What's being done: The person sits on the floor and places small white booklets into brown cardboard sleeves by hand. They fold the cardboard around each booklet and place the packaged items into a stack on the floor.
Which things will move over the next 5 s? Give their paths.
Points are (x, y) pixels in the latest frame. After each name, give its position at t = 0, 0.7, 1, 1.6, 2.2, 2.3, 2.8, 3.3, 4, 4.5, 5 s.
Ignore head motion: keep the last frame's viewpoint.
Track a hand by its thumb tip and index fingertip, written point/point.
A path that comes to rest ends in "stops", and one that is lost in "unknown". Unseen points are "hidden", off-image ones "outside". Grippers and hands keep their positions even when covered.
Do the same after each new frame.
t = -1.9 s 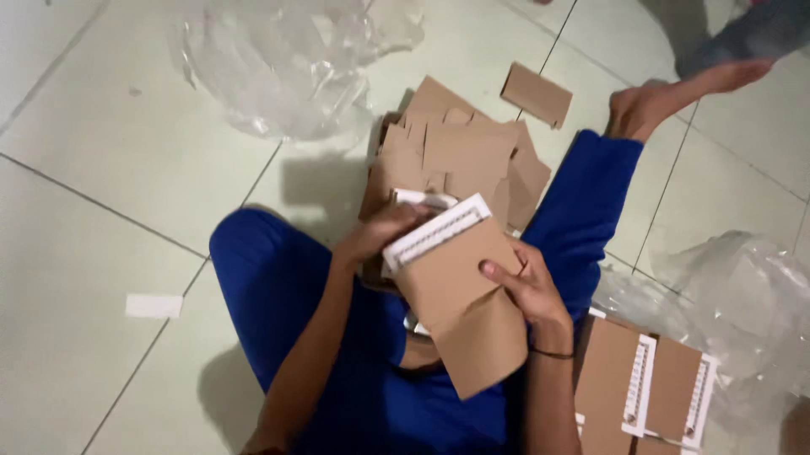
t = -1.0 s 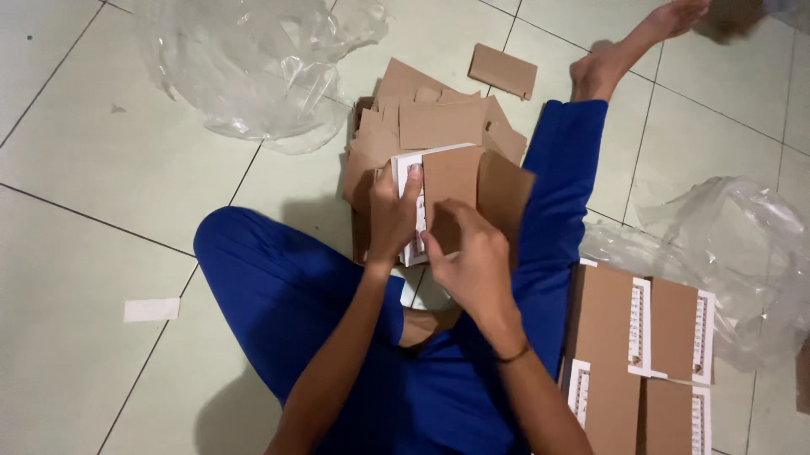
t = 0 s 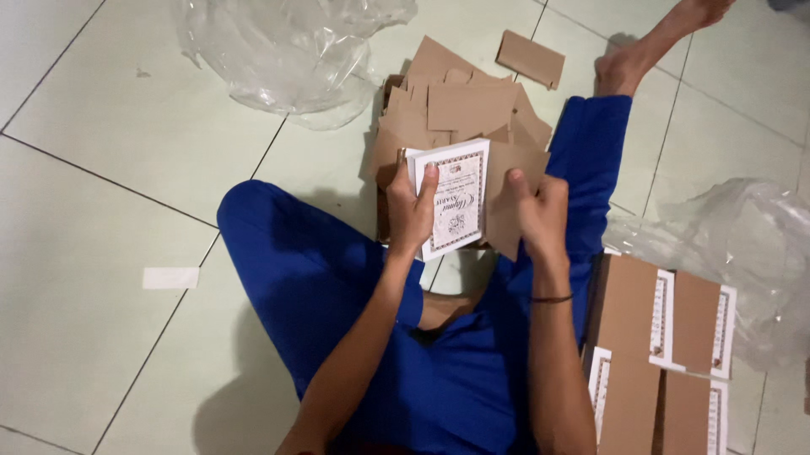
white booklet with ornate title page: (452, 197) (445, 213) (441, 213) (435, 209) (439, 202) (437, 196) (438, 194) (364, 159) (416, 155) (453, 191) (436, 188)
brown cardboard sleeve: (513, 196) (509, 215) (507, 214) (502, 206) (520, 198) (524, 192) (523, 177) (535, 172) (469, 103) stops
left hand: (433, 169)/(432, 176) (418, 179)/(424, 183) (418, 186)/(416, 193) (410, 190)/(412, 187) (437, 196)/(414, 180) (434, 195)/(411, 177) (428, 191)/(411, 180) (351, 154)/(323, 160) (399, 167)/(373, 161) (453, 184)/(424, 172) (441, 205)/(400, 180)
right hand: (515, 182)/(516, 207) (514, 190)/(507, 200) (506, 207)/(500, 215) (488, 225)/(487, 225) (508, 206)/(507, 222) (513, 207)/(511, 220) (524, 208)/(516, 210) (533, 191)/(528, 197) (463, 178)/(444, 181) (467, 193)/(469, 177) (439, 202)/(458, 196)

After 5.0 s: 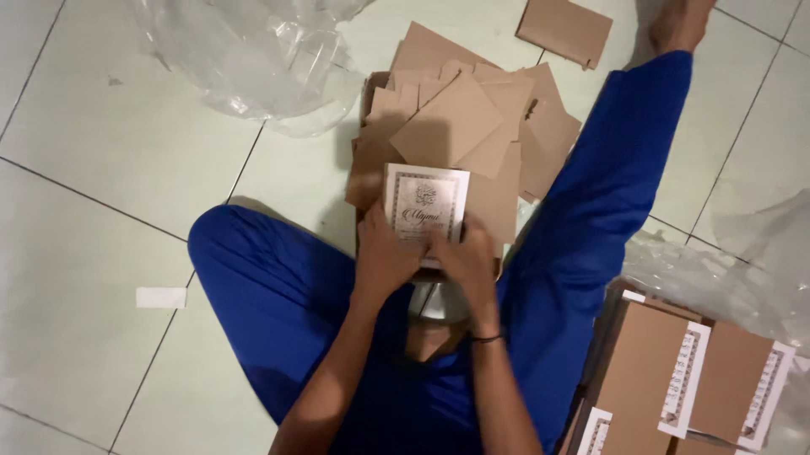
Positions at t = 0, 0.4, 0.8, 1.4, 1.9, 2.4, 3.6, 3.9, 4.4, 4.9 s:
white booklet with ornate title page: (425, 210) (427, 207) (433, 217) (434, 247) (436, 269) (437, 286) (458, 278) (449, 272) stops
brown cardboard sleeve: (449, 123) (449, 123) (449, 123) (449, 123) (426, 158) (402, 74) (372, 99) stops
stack of white booklets: (399, 198) (399, 198) (399, 198) (433, 259) (439, 277) (429, 266) (458, 259) (449, 249) stops
left hand: (427, 234)/(384, 201) (431, 239)/(403, 191) (434, 252)/(391, 186) (445, 243)/(389, 196) (412, 197)/(395, 187) (387, 119)/(365, 129) (463, 266)/(423, 202) (451, 262)/(412, 207) (451, 259)/(420, 211) (456, 261)/(433, 216)
right hand: (428, 228)/(455, 214) (418, 222)/(456, 212) (425, 235)/(455, 223) (440, 245)/(485, 218) (447, 242)/(466, 220) (454, 268)/(466, 241) (476, 254)/(494, 244) (467, 255)/(484, 241) stops

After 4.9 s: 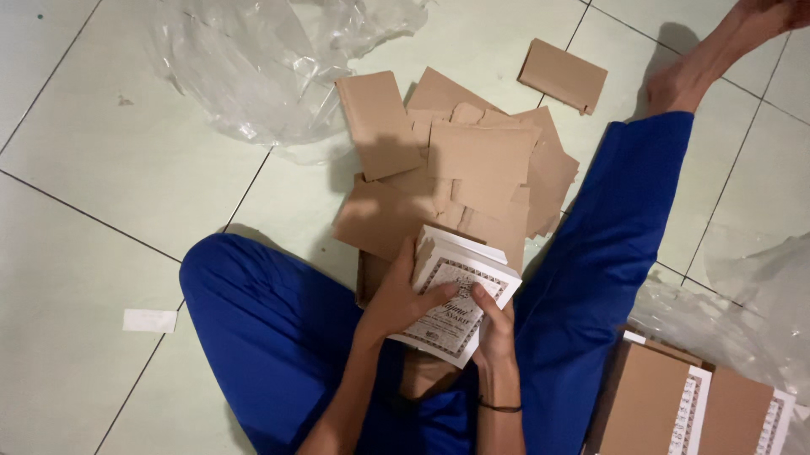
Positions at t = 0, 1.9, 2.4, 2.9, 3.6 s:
white booklet with ornate title page: (457, 303) outside outside outside outside
stack of white booklets: (458, 278) outside outside outside outside
left hand: (461, 294)/(437, 247) outside outside outside outside

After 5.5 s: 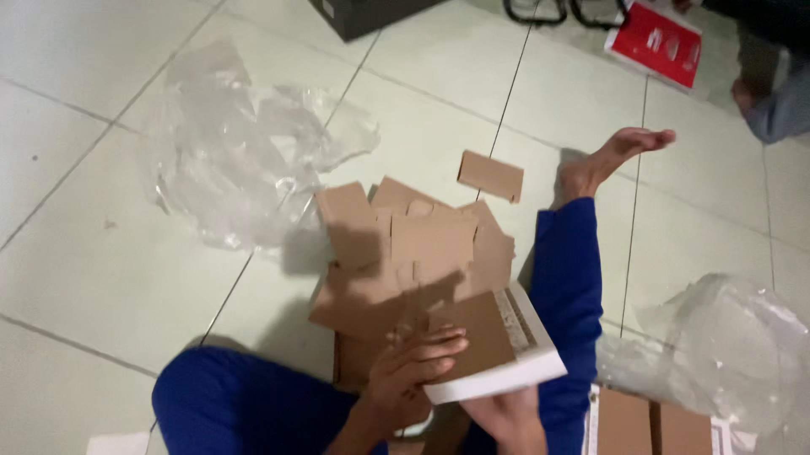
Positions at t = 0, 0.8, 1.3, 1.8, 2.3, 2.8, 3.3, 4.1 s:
white booklet with Arabic text: (506, 348) (388, 332) (399, 336) (397, 342) (391, 342) (387, 340) (381, 335) (380, 338)
brown cardboard sleeve: (471, 339) (419, 327) (454, 336) (469, 351) (459, 355) (453, 351) (451, 331) (450, 334)
left hand: (442, 387)/(452, 372) (391, 330)/(366, 304) (390, 332)/(378, 308) (387, 349)/(372, 320) (385, 342)/(370, 323) (381, 336)/(370, 321) (372, 332)/(358, 321) (378, 340)/(356, 328)
right hand: (500, 341)/(463, 327) (411, 350)/(416, 329) (443, 331)/(443, 344) (455, 327)/(451, 352) (455, 329)/(453, 353) (458, 321)/(455, 339) (437, 335)/(440, 358) (451, 330)/(448, 355)

